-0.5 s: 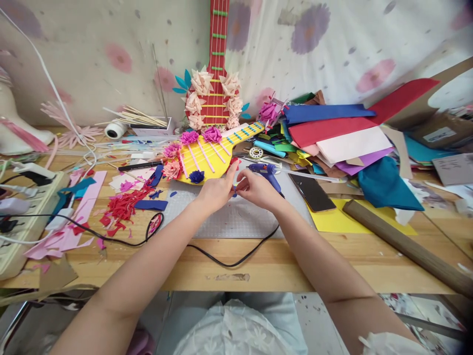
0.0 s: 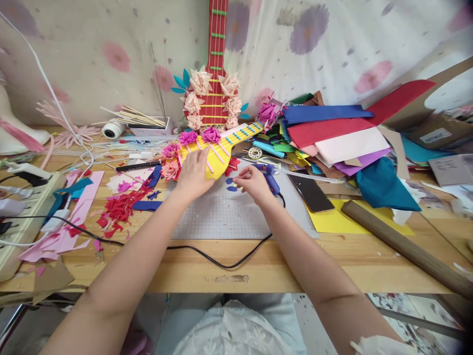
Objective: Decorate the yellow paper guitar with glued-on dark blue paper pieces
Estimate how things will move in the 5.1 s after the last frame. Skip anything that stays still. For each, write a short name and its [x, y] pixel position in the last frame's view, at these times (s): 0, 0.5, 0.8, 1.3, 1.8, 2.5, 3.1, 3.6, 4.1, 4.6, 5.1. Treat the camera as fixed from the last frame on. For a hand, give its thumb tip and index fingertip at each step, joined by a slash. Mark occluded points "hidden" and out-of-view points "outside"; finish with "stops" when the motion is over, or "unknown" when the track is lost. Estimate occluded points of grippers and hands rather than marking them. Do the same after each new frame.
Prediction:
small dark blue paper piece: [230, 181] [208, 177] [205, 178] [203, 177] [203, 178] [204, 177] hidden hidden hidden hidden hidden
left hand: [213, 179]/[212, 149] [199, 176]/[193, 148] [199, 175]/[193, 149] [198, 174]/[192, 149] [199, 173]/[193, 150] [198, 173]/[192, 151] [220, 178]/[226, 166] [227, 195]/[233, 180] [229, 189]/[229, 180] [231, 183]/[229, 182] [235, 186]/[228, 183]
right hand: [233, 180]/[241, 176] [210, 177]/[219, 172] [208, 178]/[217, 172] [205, 176]/[215, 172] [205, 178]/[212, 172] [204, 177]/[211, 171] [236, 180]/[238, 177] [238, 190]/[236, 184] [235, 189]/[237, 182] [239, 187]/[237, 178] [239, 189]/[235, 182]

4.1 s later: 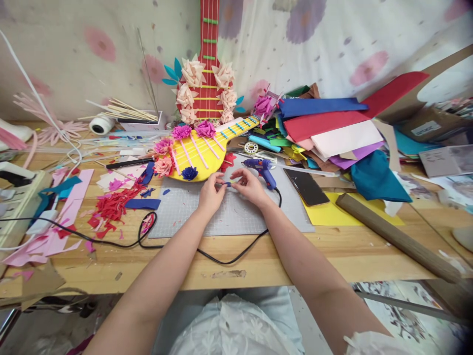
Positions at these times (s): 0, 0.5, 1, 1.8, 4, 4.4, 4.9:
small dark blue paper piece: [228, 184] [227, 185] [229, 184] [224, 185] [224, 184] [223, 182] [222, 173]
left hand: [225, 185]/[224, 176] [227, 179]/[225, 177] [231, 182]/[224, 179] [224, 186]/[217, 184] [226, 186]/[220, 183] [225, 182]/[221, 171] [223, 175]/[215, 168]
right hand: [231, 185]/[233, 177] [235, 183]/[232, 173] [235, 184]/[230, 178] [254, 171]/[258, 174] [256, 174]/[258, 178] [257, 176]/[269, 174] [225, 179]/[230, 176]

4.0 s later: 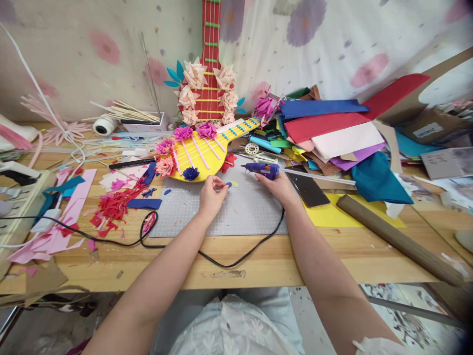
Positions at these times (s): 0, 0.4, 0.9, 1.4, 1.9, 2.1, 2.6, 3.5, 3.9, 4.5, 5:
small dark blue paper piece: [225, 184] [224, 182] [223, 173] [176, 166] [168, 166] [167, 164] [183, 170] [188, 172] [186, 171] hidden hidden
left hand: [227, 186]/[221, 183] [226, 182]/[222, 171] [223, 175]/[216, 168] [176, 167]/[168, 155] [167, 166]/[160, 151] [165, 165]/[159, 149] [180, 170]/[182, 155] [192, 173]/[193, 164] [193, 164]/[191, 161] [194, 162]/[191, 162] [193, 156]/[191, 162]
right hand: [256, 175]/[259, 178] [258, 177]/[269, 174] [226, 179]/[231, 177] [222, 182]/[226, 180] [180, 180]/[184, 161] [181, 176]/[182, 161] [188, 177]/[186, 167] [190, 178]/[189, 166] [199, 177]/[198, 164] [234, 178]/[233, 170] [240, 181]/[238, 173]

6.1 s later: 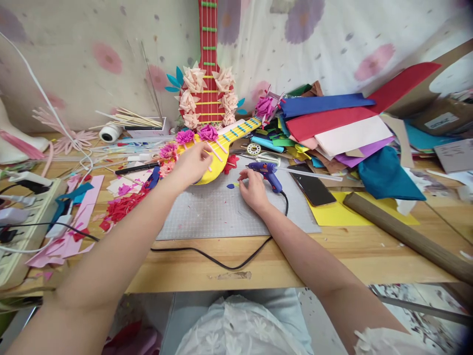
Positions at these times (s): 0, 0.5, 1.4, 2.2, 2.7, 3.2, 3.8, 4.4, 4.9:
blue hot glue gun: [265, 170] [265, 170] [265, 170] [265, 170] [265, 170] [265, 170] [263, 169] [259, 180] [258, 180]
left hand: [211, 159]/[212, 156] [228, 189]/[233, 183] [227, 188]/[229, 180] [227, 189]/[226, 179] [228, 188]/[227, 177] [228, 184]/[227, 184] stops
right hand: [242, 183]/[239, 176] [241, 186]/[236, 177] [236, 185]/[232, 180] [234, 187]/[231, 179] [236, 183]/[237, 175] [236, 183]/[239, 175] [259, 181]/[266, 179] [253, 188]/[256, 189] [253, 187]/[254, 186]

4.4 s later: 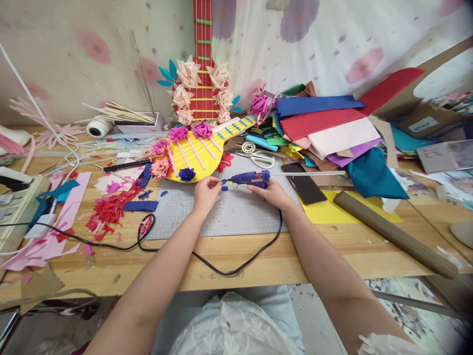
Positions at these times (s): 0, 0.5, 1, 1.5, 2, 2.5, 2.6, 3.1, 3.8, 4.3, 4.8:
blue hot glue gun: [253, 178] [252, 178] [252, 179] [258, 172] [257, 167] stops
small dark blue paper piece: [224, 181] [224, 182] [223, 182] [224, 182] [224, 178] [212, 176] [211, 175] [214, 162] [191, 167] [191, 169] [189, 171]
left hand: [221, 183]/[220, 184] [221, 183]/[220, 184] [221, 183]/[220, 184] [224, 183]/[220, 183] [221, 181]/[216, 169] [208, 178]/[218, 153] [209, 177]/[218, 153] [196, 164]/[200, 164] [186, 180]/[190, 176] [183, 180]/[191, 178] [181, 180]/[190, 177]
right hand: [247, 186]/[249, 188] [247, 186]/[248, 185] [247, 187]/[247, 185] [252, 179]/[255, 179] [255, 178]/[266, 177] [215, 182]/[219, 170] [214, 182]/[214, 170] [214, 160]/[221, 153] [194, 167]/[195, 159] [193, 169]/[194, 161] [187, 168]/[194, 163]

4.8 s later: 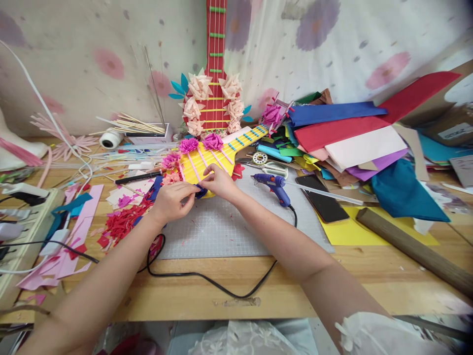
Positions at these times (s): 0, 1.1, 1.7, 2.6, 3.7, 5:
left hand: [193, 196]/[202, 192] [194, 181]/[196, 168] [193, 171]/[193, 159] [231, 208]/[236, 191] [233, 202]/[230, 192] [234, 200]/[237, 194]
right hand: [199, 182]/[205, 176] [204, 174]/[210, 176] [225, 178]/[229, 179] [238, 203]/[236, 196] [237, 201]/[240, 194] [241, 197]/[246, 192]

